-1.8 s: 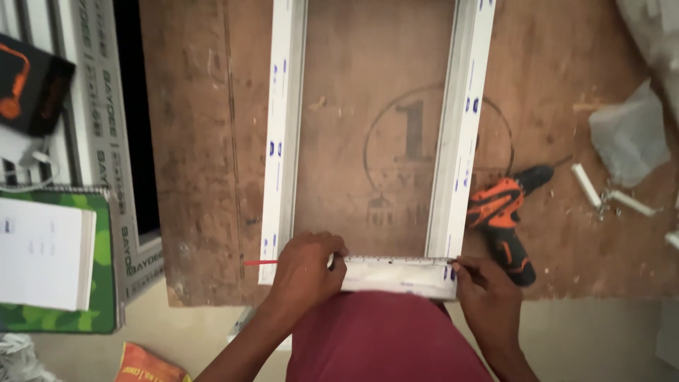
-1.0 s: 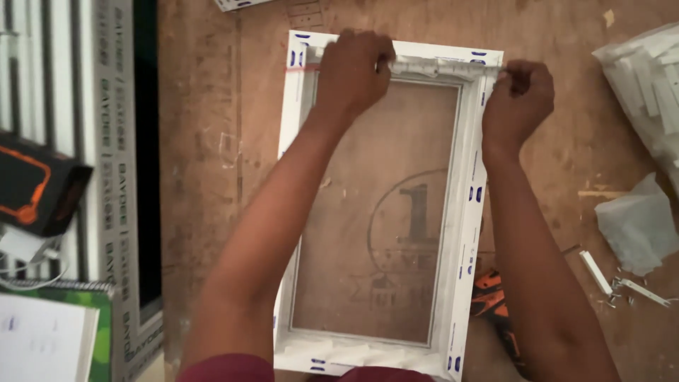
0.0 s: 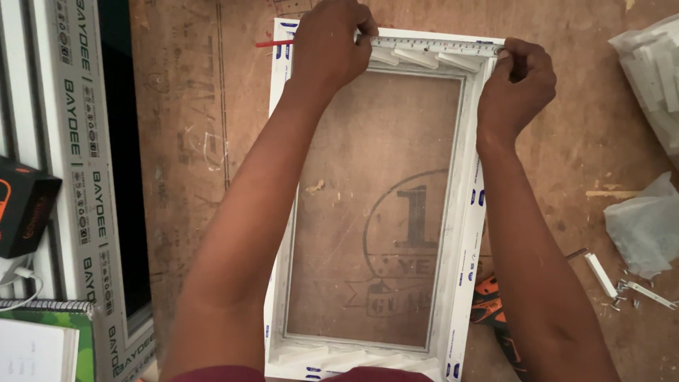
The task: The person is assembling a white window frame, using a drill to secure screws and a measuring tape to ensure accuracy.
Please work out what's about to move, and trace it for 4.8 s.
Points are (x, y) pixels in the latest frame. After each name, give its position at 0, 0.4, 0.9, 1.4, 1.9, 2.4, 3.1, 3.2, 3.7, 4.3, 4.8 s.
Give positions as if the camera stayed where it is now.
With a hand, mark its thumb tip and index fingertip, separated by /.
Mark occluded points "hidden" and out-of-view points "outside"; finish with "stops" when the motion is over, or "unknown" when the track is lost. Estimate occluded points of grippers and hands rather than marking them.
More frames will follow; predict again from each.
white tape measure: (380, 41) (379, 42) (379, 42) (376, 41) (379, 53) (369, 352) outside outside outside (343, 380) (328, 376)
red pen: (278, 42) (276, 44) (276, 44) (274, 43) (279, 48) (255, 371) outside outside outside outside outside
left hand: (362, 35)/(366, 34) (363, 38)/(367, 36) (363, 36)/(366, 33) (362, 37)/(364, 34) (361, 47)/(366, 40) (346, 364)/(355, 352) outside outside outside outside outside/(314, 381)
right hand: (509, 55)/(506, 46) (512, 54)/(505, 46) (513, 55)/(507, 47) (513, 59)/(507, 50) (506, 63)/(506, 53) (491, 352)/(496, 344) outside/(472, 379) outside/(471, 380) outside outside/(472, 377) outside/(473, 377)

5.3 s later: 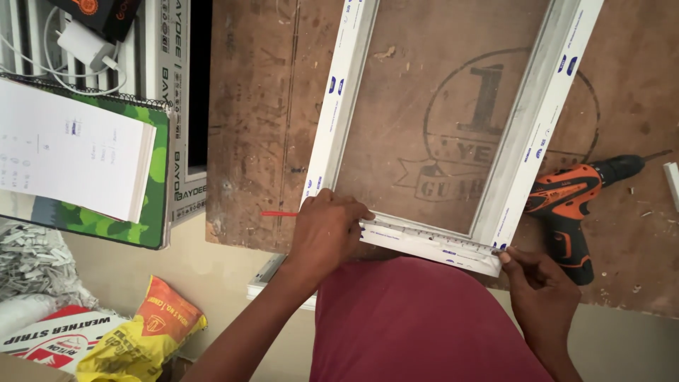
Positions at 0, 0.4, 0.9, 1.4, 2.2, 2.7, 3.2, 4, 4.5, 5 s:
white tape measure: (377, 223) (358, 220) (341, 213) (340, 213) (338, 213) (343, 84) outside outside outside outside
red pen: (281, 213) (245, 213) (230, 208) (229, 208) (229, 204) (256, 74) outside outside outside outside
left hand: (353, 225)/(366, 216) (328, 214)/(336, 213) (312, 209)/(319, 205) (309, 209)/(316, 206) (307, 206)/(316, 203) (341, 69)/(350, 66) outside outside unknown
right hand: (507, 257)/(509, 252) (507, 257)/(510, 252) (506, 254)/(509, 248) (507, 252)/(511, 246) (507, 252)/(512, 248) (585, 115)/(591, 114) outside outside outside outside

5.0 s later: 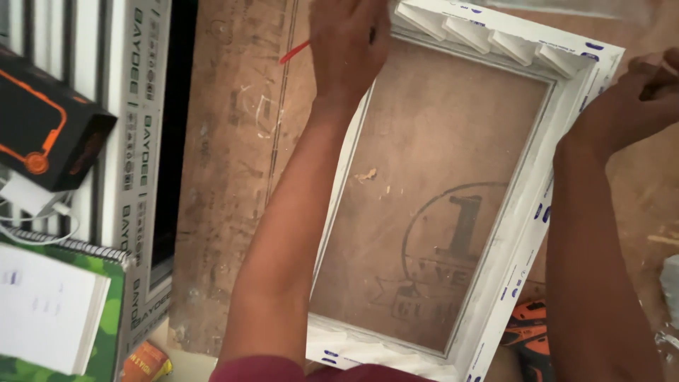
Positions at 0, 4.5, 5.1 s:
white tape measure: (373, 32) hidden (225, 365)
white window frame with louver clips: (430, 196) outside outside

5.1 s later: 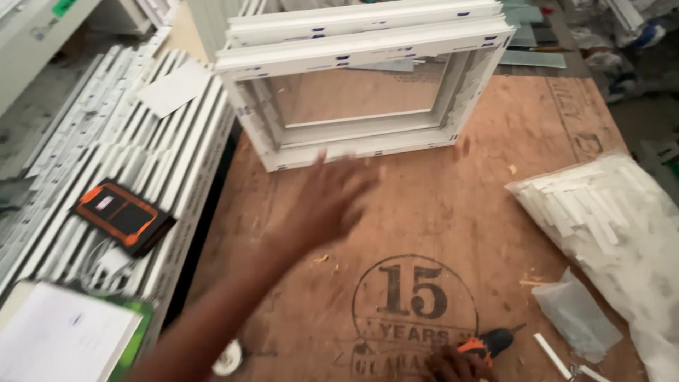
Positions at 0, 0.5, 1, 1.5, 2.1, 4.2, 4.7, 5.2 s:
white tape measure: (227, 358) (214, 375) stops
left hand: (363, 209)/(377, 177) outside/(224, 374) outside outside outside outside outside outside

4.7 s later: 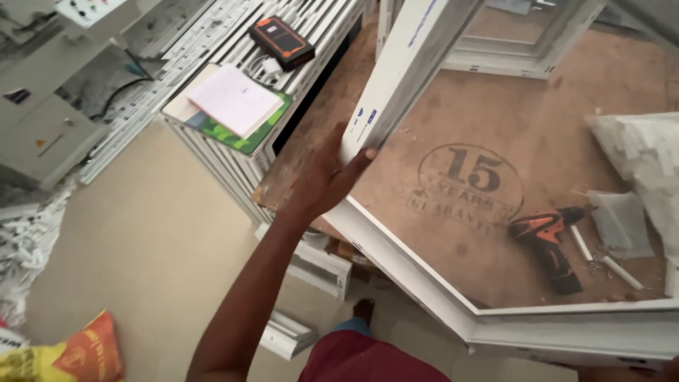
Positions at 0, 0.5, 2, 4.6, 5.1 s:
white window frame with mesh: (530, 159) (504, 51) (521, 48) (509, 69) (495, 69)
left hand: (375, 151)/(360, 121) (439, 86)/outside (377, 125)/(365, 107) (397, 90)/(359, 64) (388, 71)/(371, 67)

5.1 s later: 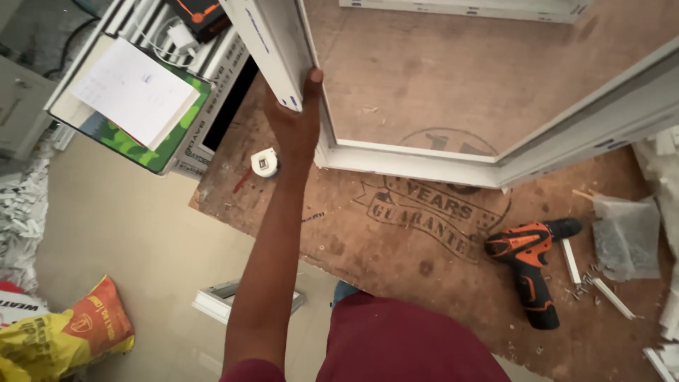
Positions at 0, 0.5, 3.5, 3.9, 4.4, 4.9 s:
white window frame with mesh: (446, 64) (455, 54) (392, 97) (411, 87) (442, 84) (545, 73)
large clear bag of white plastic strips: (664, 191) (664, 191) outside outside outside outside
handful of white plastic strips: hidden hidden outside (657, 330) (664, 328) (664, 328)
left hand: (319, 74)/(301, 67) (303, 90)/(282, 89) (279, 281)/(279, 271) (313, 351)/(313, 340) unknown

